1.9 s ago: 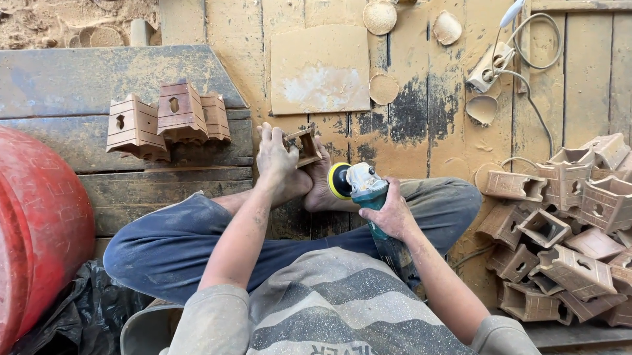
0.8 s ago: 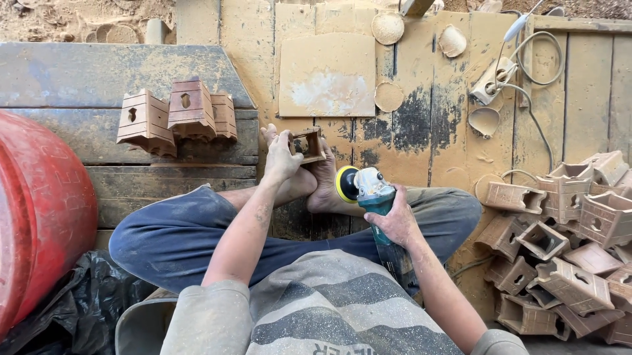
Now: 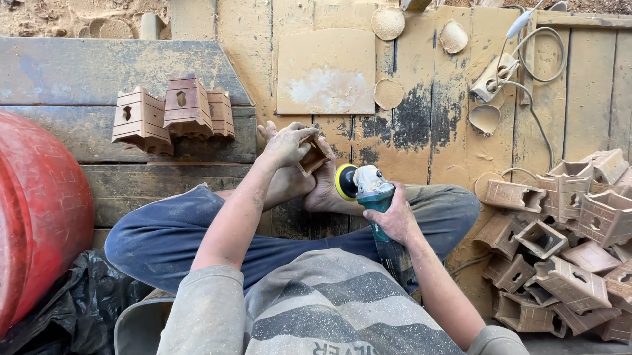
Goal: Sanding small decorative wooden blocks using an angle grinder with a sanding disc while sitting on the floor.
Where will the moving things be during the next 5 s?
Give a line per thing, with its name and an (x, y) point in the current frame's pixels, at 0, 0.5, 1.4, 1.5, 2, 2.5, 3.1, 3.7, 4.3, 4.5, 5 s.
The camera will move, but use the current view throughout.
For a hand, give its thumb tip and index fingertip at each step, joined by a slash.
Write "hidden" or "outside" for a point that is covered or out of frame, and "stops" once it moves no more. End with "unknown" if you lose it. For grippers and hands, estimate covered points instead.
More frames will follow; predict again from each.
hollow carved wooden block: (311, 155) (315, 156) (316, 153) (316, 142) (310, 143) (314, 145) (314, 160) stops
teal angle grinder with yellow sanding disc: (379, 206) (373, 208) (381, 206) (382, 204) (378, 203) (381, 204) (374, 198) (365, 194) stops
left hand: (309, 147)/(318, 132) (326, 137)/(329, 134) (318, 138)/(318, 133) (312, 131)/(310, 127) (303, 159)/(298, 155) (311, 137)/(328, 130) (322, 138)/(326, 142) (324, 137)/(324, 143) (327, 138)/(325, 144) stops
right hand: (364, 211)/(389, 183) (356, 212)/(380, 181) (367, 209)/(392, 181) (367, 209)/(393, 182) (364, 208)/(388, 180) (366, 209)/(391, 181) (359, 202)/(383, 177) (350, 199)/(372, 171) stops

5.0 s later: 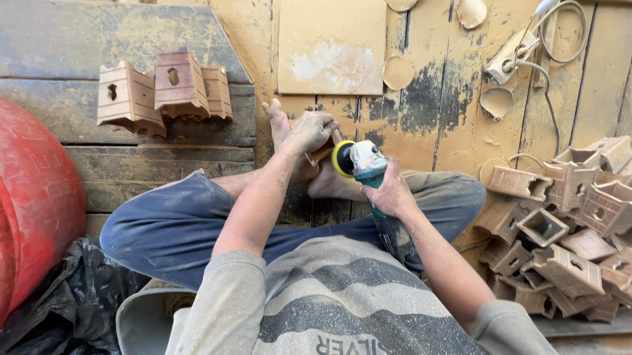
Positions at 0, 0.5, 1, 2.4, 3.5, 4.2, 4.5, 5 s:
teal angle grinder with yellow sanding disc: (375, 181) (382, 187) (382, 188) (367, 193) (400, 201) (384, 196) (370, 195) (384, 194)
left hand: (337, 124)/(333, 130) (335, 124)/(334, 128) (336, 116)/(333, 124) (338, 114)/(336, 122) (327, 161)/(296, 117) (321, 162)/(311, 130) stops
right hand: (359, 188)/(383, 161) (366, 191)/(391, 164) (365, 194)/(390, 165) (352, 201)/(373, 170) (385, 204)/(415, 177) (368, 202)/(394, 171) (353, 204)/(377, 169) (364, 201)/(390, 170)

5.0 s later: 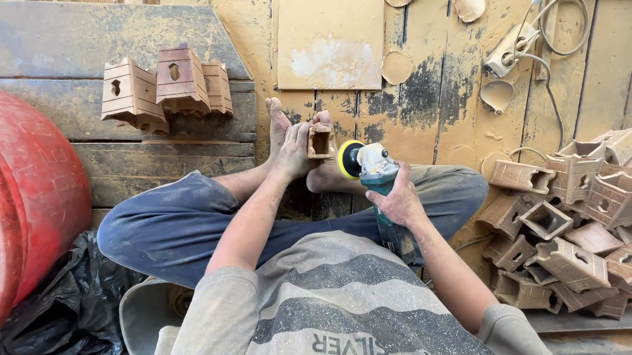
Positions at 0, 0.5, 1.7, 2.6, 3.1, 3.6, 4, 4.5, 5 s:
hollow carved wooden block: (320, 142) (320, 142) (321, 145) (335, 168) (332, 150) (325, 138) stops
teal angle grinder with yellow sanding disc: (382, 185) (377, 186) (372, 172) (405, 188) (407, 189) (396, 187) (372, 178) (371, 182) (369, 183)
left hand: (323, 158)/(312, 125) (323, 160)/(313, 124) (327, 158)/(318, 125) (338, 169)/(336, 137) (321, 173)/(332, 126) (313, 157)/(314, 121) (320, 150)/(307, 121) (321, 149)/(309, 121) (317, 153)/(310, 121)
right hand: (363, 193)/(389, 162) (362, 195)/(388, 164) (352, 175)/(379, 145) (388, 191)/(421, 166) (393, 192)/(425, 169) (381, 191)/(411, 163) (355, 188)/(381, 156) stops

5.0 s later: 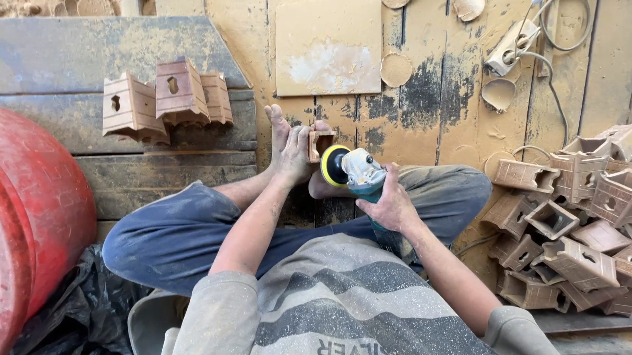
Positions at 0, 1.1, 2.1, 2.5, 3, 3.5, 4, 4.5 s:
hollow carved wooden block: (322, 146) (323, 147) (306, 72) (318, 63) (323, 55) (323, 55) (322, 56) (315, 55)
teal angle grinder with yellow sanding disc: (372, 189) (383, 169) (414, 162) (413, 163) (408, 163) (402, 163) stops
left hand: (319, 159)/(311, 128) (326, 156)/(313, 128) (327, 62)/(314, 60) (345, 41)/(322, 36) (317, 80)/(327, 33) (317, 80)/(324, 33) (315, 81)/(321, 34) (333, 78)/(346, 45)
right hand: (357, 200)/(381, 166) (364, 174)/(392, 146) (395, 160)/(409, 147) (395, 162)/(410, 148) (393, 162)/(410, 148) (388, 162)/(404, 149) stops

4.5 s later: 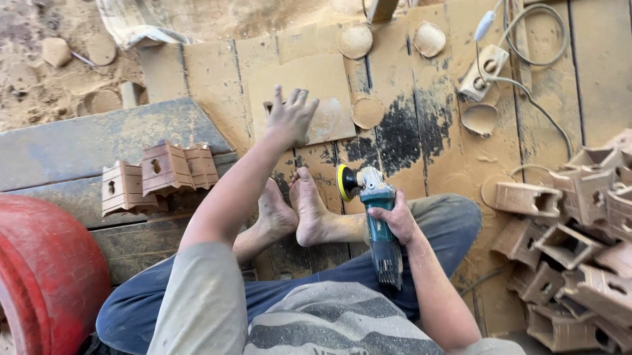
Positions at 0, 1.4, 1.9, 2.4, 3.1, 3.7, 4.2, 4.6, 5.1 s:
hollow carved wooden block: (284, 116) (320, 175) (324, 173) (320, 178) (315, 145) (284, 115) (293, 116) stops
teal angle grinder with yellow sanding disc: (380, 209) (355, 201) (361, 194) (354, 201) (408, 219) (402, 217) (398, 219) (394, 218) (393, 220)
left hand: (305, 134)/(312, 102) (321, 187)/(316, 164) (321, 188)/(318, 166) (318, 187)/(316, 165) (307, 166)/(307, 137) (308, 129)/(313, 116) (289, 135)/(295, 98) stops
right hand: (362, 212)/(381, 194) (341, 211)/(361, 175) (349, 207)/(369, 173) (339, 211)/(359, 175) (384, 224)/(420, 193) (384, 226)/(416, 192) (381, 229)/(411, 194) (378, 228)/(407, 193) (377, 229)/(405, 194)

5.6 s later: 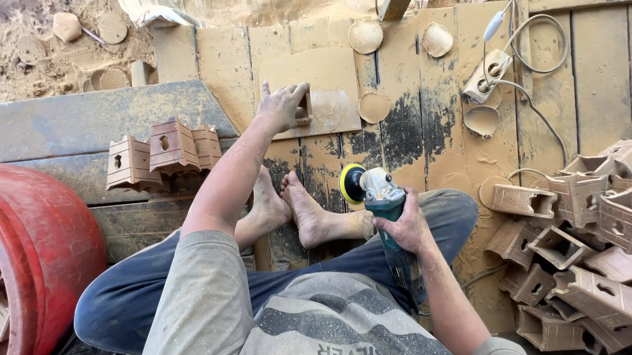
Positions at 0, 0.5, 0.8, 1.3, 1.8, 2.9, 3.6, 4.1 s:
hollow carved wooden block: (299, 107) (300, 117) (311, 147) (323, 154) (325, 153) (301, 111) (304, 107) (304, 107)
teal angle grinder with yellow sanding disc: (388, 209) (394, 205) (398, 208) (371, 197) (359, 197) (397, 203) (396, 205) (392, 205)
left hand: (299, 124)/(305, 84) (306, 128)/(305, 85) (301, 169)/(308, 126) (312, 172)/(315, 144) (312, 171)/(316, 142) (321, 98)/(299, 99) (296, 120)/(304, 86) (298, 126)/(303, 87)
right hand: (371, 219)/(399, 186) (376, 214)/(407, 184) (379, 212)/(412, 182) (355, 207)/(380, 175) (346, 206)/(367, 174) (381, 210)/(412, 184) (379, 211)/(409, 183) (374, 210)/(404, 181)

